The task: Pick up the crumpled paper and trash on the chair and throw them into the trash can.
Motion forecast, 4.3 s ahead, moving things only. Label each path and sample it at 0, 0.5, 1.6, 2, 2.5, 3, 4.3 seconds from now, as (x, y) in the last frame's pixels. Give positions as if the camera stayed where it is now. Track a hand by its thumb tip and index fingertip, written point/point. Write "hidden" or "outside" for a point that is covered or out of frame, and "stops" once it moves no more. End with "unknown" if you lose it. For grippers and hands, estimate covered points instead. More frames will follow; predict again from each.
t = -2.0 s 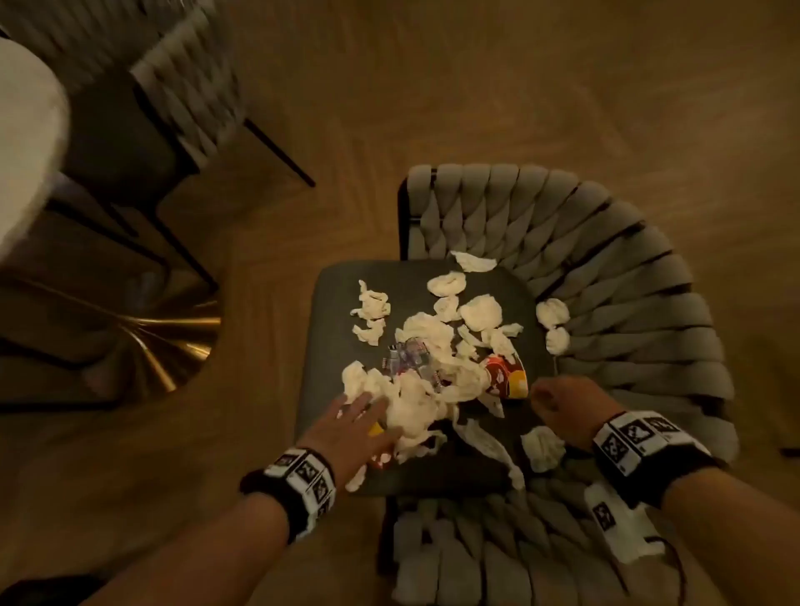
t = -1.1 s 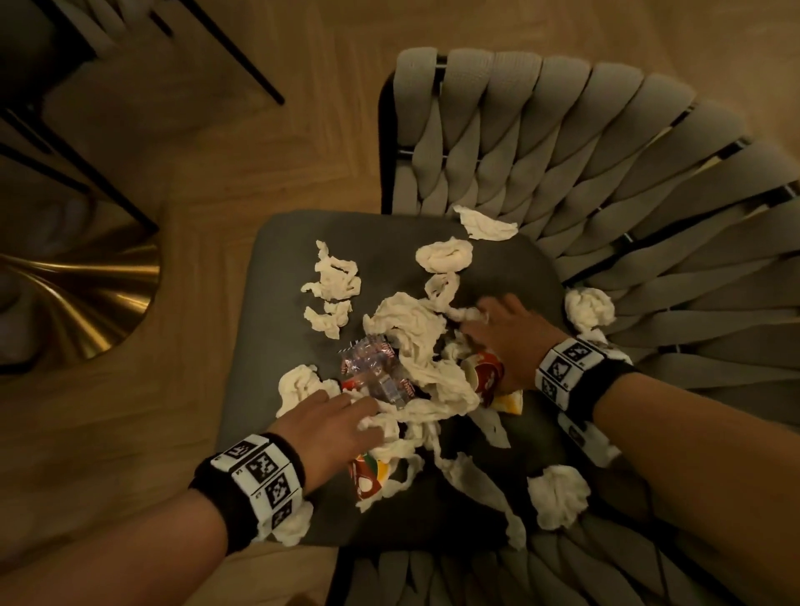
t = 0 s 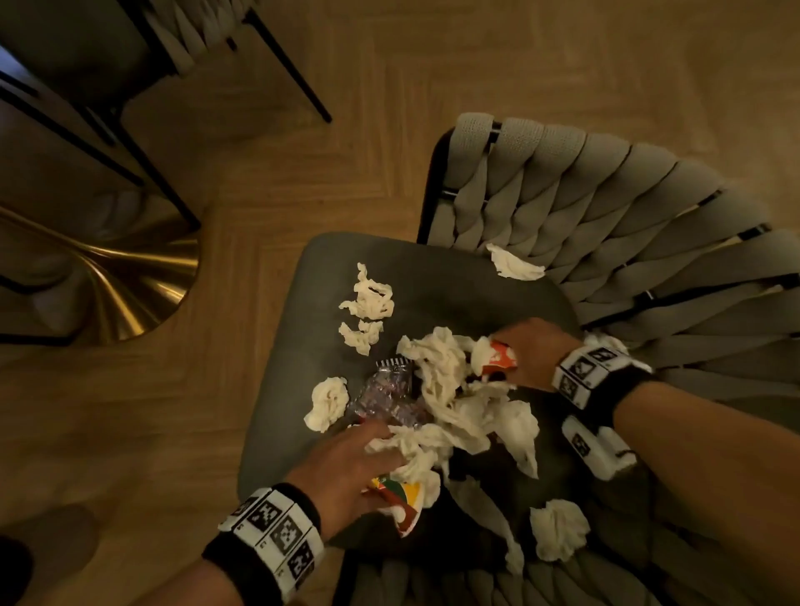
red and yellow paper cup: (399, 501) (262, 566) outside outside outside hidden outside
red and yellow paper cup: (495, 357) (621, 445) hidden outside outside outside hidden
large crumpled tissue wad: (415, 450) (249, 584) hidden outside outside hidden hidden
crumpled tissue wad: (475, 352) (550, 467) hidden outside outside outside outside
left hand: (394, 523)/(407, 470) outside/(215, 571) unknown
right hand: (497, 376)/(488, 337) (601, 516)/(607, 435) unknown

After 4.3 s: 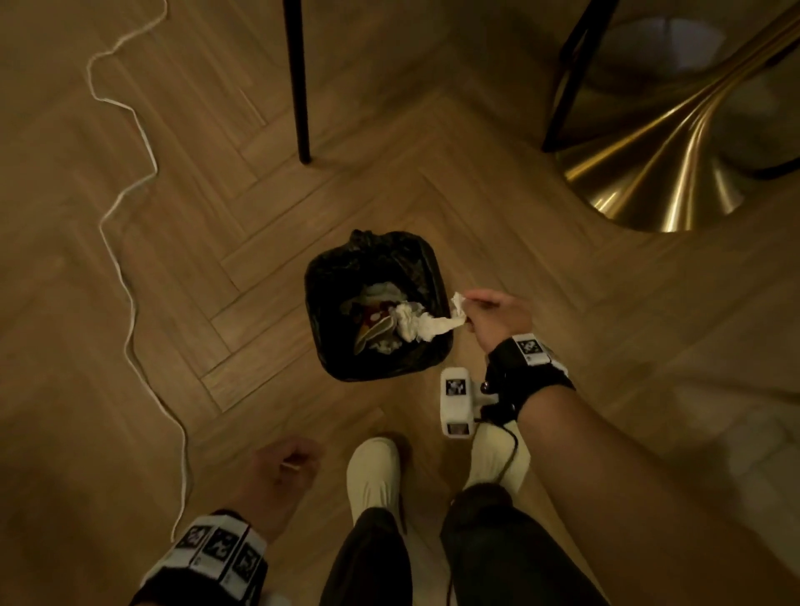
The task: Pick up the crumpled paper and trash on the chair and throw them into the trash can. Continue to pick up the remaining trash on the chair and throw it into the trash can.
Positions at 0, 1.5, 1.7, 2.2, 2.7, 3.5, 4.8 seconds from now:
left hand: (313, 463)/(325, 461) outside outside outside outside outside outside

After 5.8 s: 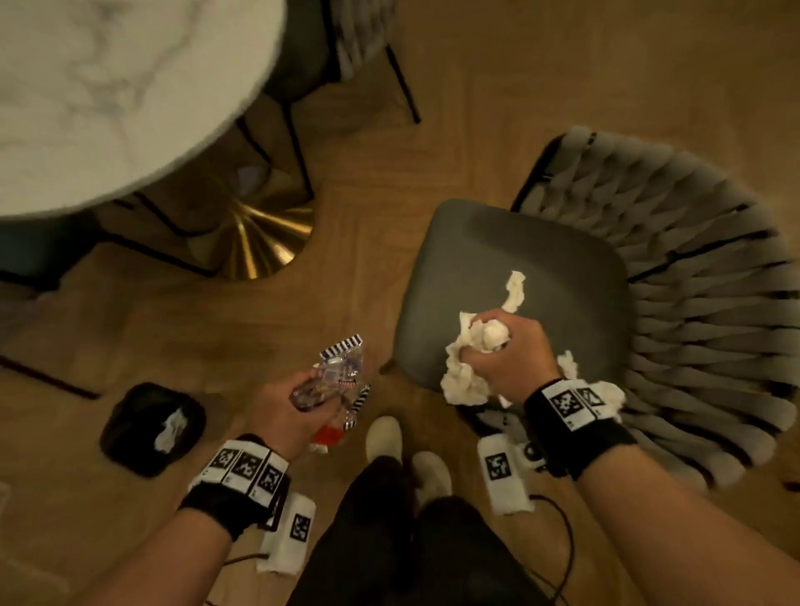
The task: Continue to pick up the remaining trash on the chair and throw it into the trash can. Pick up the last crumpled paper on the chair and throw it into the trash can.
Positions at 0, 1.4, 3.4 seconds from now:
clear plastic wrapper: (332, 380) (153, 431) hidden
balled-up white tissues: (485, 337) (170, 421) hidden
crumpled white tissue: (464, 381) (170, 452) hidden
left hand: (346, 403)/(338, 381) (158, 438)/(135, 426) unknown
right hand: (461, 354)/(471, 337) (169, 439)/(160, 430) unknown

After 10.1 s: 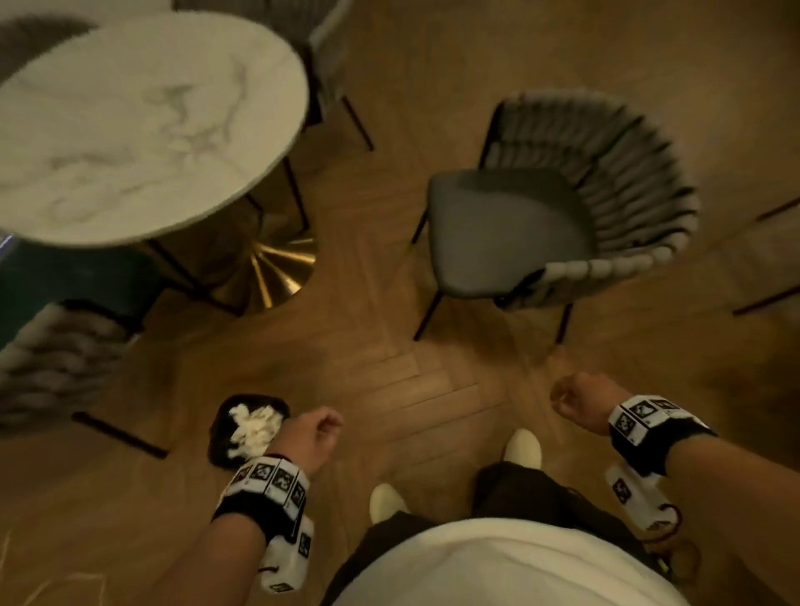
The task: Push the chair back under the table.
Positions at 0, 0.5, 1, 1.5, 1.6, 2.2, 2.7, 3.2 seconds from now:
left hand: (336, 432)/(343, 428) (598, 345)/(597, 340) (654, 249)/(652, 252) (694, 189)/(665, 208) (704, 176)/(669, 209) (680, 220)/(637, 249) (577, 266)/(538, 300) (460, 256)/(430, 287)
right hand: (553, 406)/(550, 405) (742, 364)/(733, 367) (735, 231)/(730, 239) (697, 171)/(660, 171) (698, 165)/(655, 169) (674, 205)/(645, 196) (578, 250)/(565, 235) (469, 242)/(464, 232)

